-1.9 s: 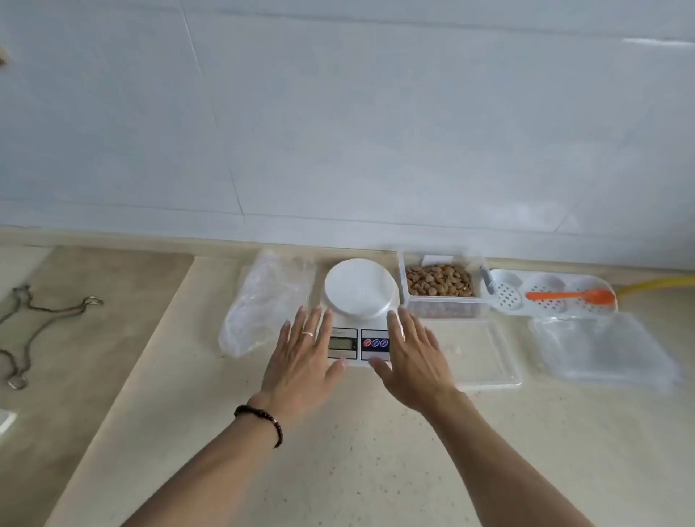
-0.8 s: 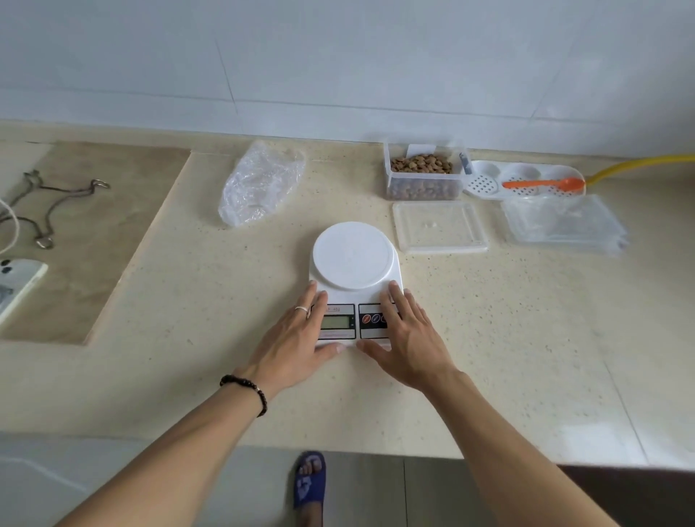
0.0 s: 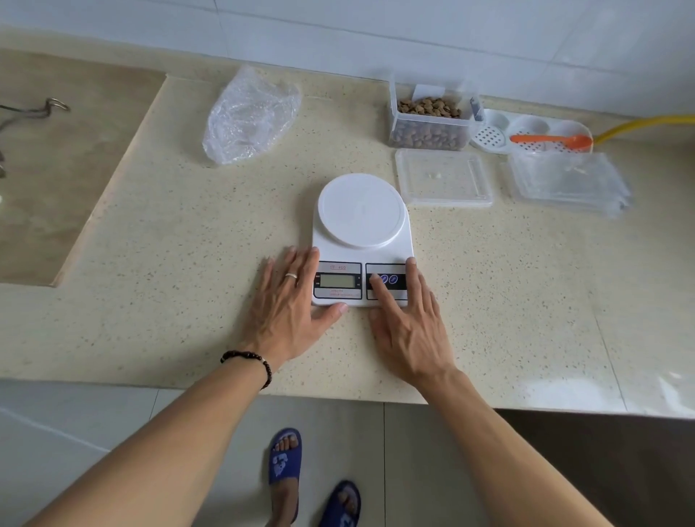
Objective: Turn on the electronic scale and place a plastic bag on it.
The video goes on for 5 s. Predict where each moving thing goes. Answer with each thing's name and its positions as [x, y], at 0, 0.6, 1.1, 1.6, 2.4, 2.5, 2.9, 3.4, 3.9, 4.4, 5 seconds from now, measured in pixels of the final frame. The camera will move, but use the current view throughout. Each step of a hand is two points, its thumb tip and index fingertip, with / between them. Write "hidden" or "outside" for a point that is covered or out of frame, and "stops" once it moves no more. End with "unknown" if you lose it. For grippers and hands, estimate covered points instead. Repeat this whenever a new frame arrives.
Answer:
clear zip plastic bag: [567, 179] [567, 179] [567, 179] [567, 179] [567, 179] [567, 179] [567, 179] [567, 179] [567, 179] [572, 178] [568, 155]
left hand: [343, 304]/[311, 248] [341, 302]/[311, 245] [341, 301]/[310, 245] [342, 301]/[311, 246] [342, 301]/[310, 247] [342, 301]/[310, 247] [343, 301]/[310, 246] [373, 240]/[353, 203] [524, 194]/[503, 170] [533, 197]/[538, 182] [522, 145]/[534, 138]
right hand: [379, 309]/[378, 274] [389, 310]/[401, 274] [389, 313]/[397, 280] [391, 314]/[399, 280] [389, 314]/[397, 281] [387, 314]/[397, 280] [389, 314]/[399, 281] [442, 253]/[453, 230] [571, 221]/[580, 187] [609, 208]/[612, 202] [610, 158]/[611, 154]

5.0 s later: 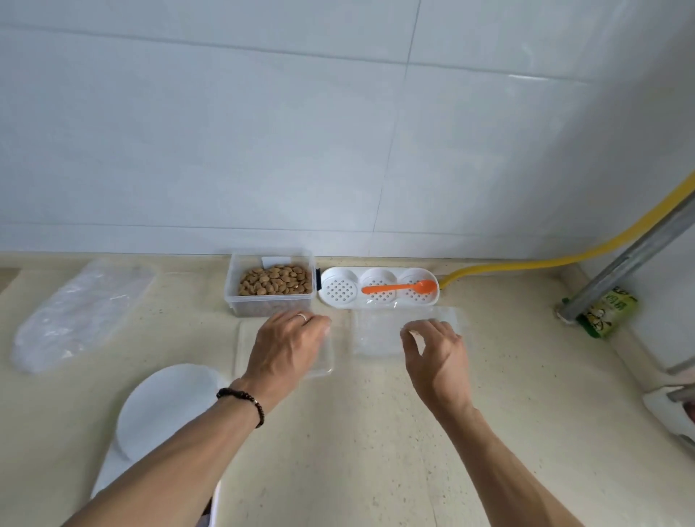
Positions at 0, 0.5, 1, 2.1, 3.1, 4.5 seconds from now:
clear zip plastic bag: [369, 335] [179, 383] [188, 395] [177, 399] stops
left hand: [318, 334]/[325, 330] [109, 370]/[119, 363] [127, 375]/[129, 357] [240, 404]/[238, 370] outside/[90, 494] [355, 323]/[350, 287]
right hand: [405, 336]/[404, 332] [230, 373]/[236, 367] [236, 367]/[258, 354] [306, 392]/[320, 356] outside/[197, 499] [396, 324]/[404, 303]

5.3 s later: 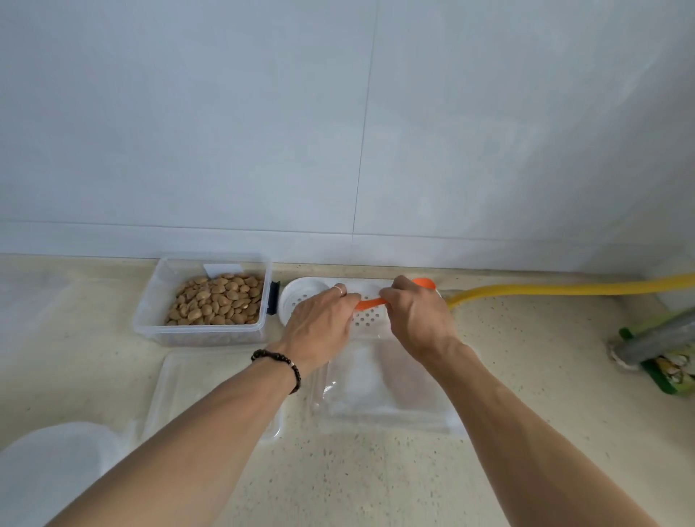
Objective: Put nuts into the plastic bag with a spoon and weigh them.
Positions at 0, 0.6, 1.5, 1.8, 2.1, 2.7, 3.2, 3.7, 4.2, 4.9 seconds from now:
orange plastic spoon: [382, 300] [233, 318] [129, 387] [130, 362] [99, 360] [78, 355] [150, 346] [237, 295] [225, 311] [140, 294]
clear zip plastic bag: [54, 467] [46, 473] [31, 483] [79, 421] [78, 416] [69, 414] [118, 376] [138, 336] [137, 317] [161, 293]
left hand: [351, 302]/[358, 304] [187, 371]/[198, 368] [37, 410]/[44, 402] [19, 420]/[8, 413] [29, 491]/[32, 311] [8, 508]/[44, 319] [79, 429]/[81, 326] [131, 372]/[119, 293] [127, 349]/[117, 273] [144, 319]/[145, 249]
right hand: [402, 313]/[392, 313] [217, 326]/[211, 359] [106, 431]/[98, 434] [85, 393]/[82, 391] [43, 417]/[54, 397] [25, 407]/[24, 408] [140, 372]/[130, 379] [247, 292]/[233, 294] [234, 314]/[234, 315] [148, 298]/[138, 292]

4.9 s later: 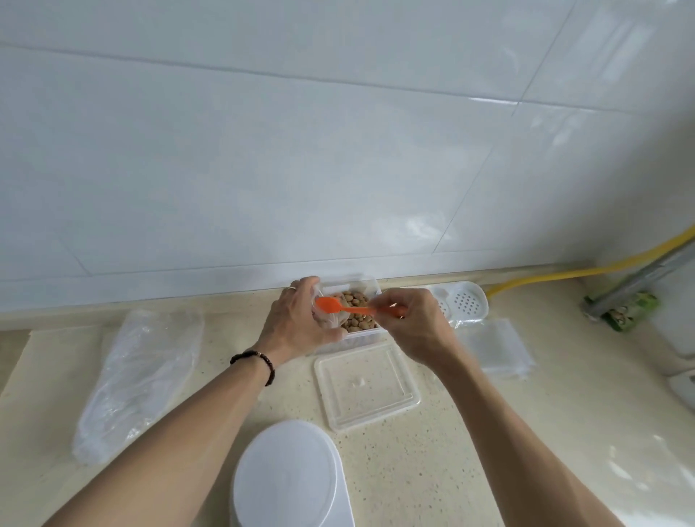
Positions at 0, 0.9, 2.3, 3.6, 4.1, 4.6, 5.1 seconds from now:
orange plastic spoon: [361, 310] [366, 319] [373, 311] [371, 286] [359, 317] [359, 305] [341, 287]
clear zip plastic bag: [328, 311] [310, 316] [303, 311] [316, 306] [303, 310] [303, 306] [315, 296]
left hand: [347, 329]/[318, 279] [326, 338]/[302, 284] [318, 332]/[292, 281] [333, 323]/[303, 270] [317, 329]/[293, 276] [318, 324]/[292, 272] [333, 310]/[300, 259]
right hand: [375, 311]/[367, 307] [377, 322]/[376, 319] [386, 310]/[376, 312] [389, 286]/[380, 288] [373, 315]/[365, 315] [378, 314]/[374, 311] [357, 283]/[347, 287]

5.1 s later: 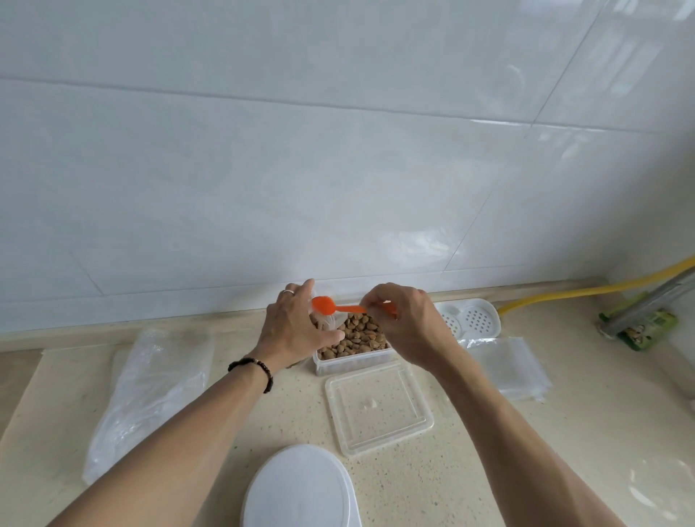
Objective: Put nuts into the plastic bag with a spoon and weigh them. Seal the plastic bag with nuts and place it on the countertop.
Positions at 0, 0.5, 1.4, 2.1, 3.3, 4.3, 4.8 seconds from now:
orange plastic spoon: [354, 309] [461, 354] outside stops
clear zip plastic bag: [327, 316] [385, 355] [447, 511] [323, 485] [317, 508] [317, 508] [340, 487]
left hand: [345, 332]/[312, 279] [421, 401]/[373, 334] outside/[444, 436] [306, 473]/[307, 476] outside [338, 489]/[335, 429] [364, 423]/[351, 385]
right hand: [371, 305]/[360, 309] [495, 388]/[484, 372] [515, 501]/[491, 521] [395, 472]/[388, 464] outside/[377, 522] [407, 501]/[423, 469] [382, 469]/[380, 455]

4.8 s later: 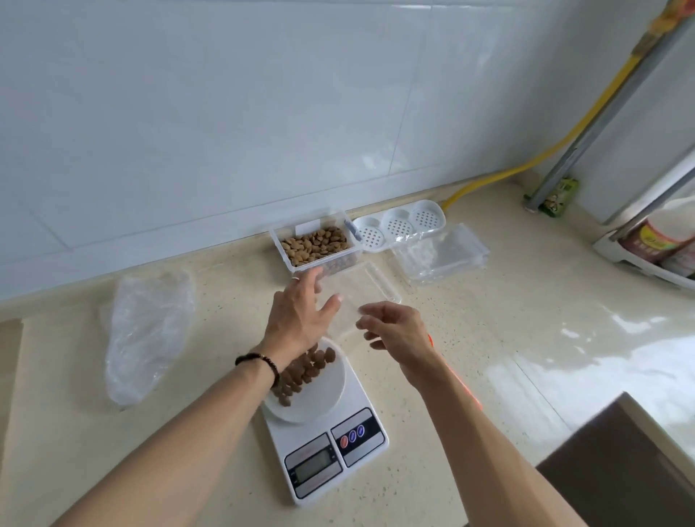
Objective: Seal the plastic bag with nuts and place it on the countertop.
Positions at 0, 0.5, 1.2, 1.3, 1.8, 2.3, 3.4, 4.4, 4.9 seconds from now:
clear zip plastic bag: [331, 335] [336, 275] [357, 262] [349, 271] [438, 264] [537, 229] [556, 244] [562, 254] [562, 254]
clear zip plastic bag: [440, 253] [440, 253] [440, 253] [440, 253] [440, 253] [440, 253] [440, 253] [462, 241] [463, 219]
left hand: [340, 290]/[324, 269] [331, 247]/[326, 256] [338, 207]/[339, 220] [344, 205]/[345, 222] [420, 210]/[423, 220] [507, 190]/[513, 194] [544, 270]/[543, 250] [439, 263]/[447, 265] [436, 231]/[407, 198]
right hand: [362, 320]/[359, 312] [360, 255]/[371, 268] [384, 222]/[384, 224] [370, 226]/[372, 225] [454, 213]/[453, 223] [536, 261]/[529, 254] [564, 270]/[566, 251] [503, 235]/[492, 239] [498, 213]/[490, 213]

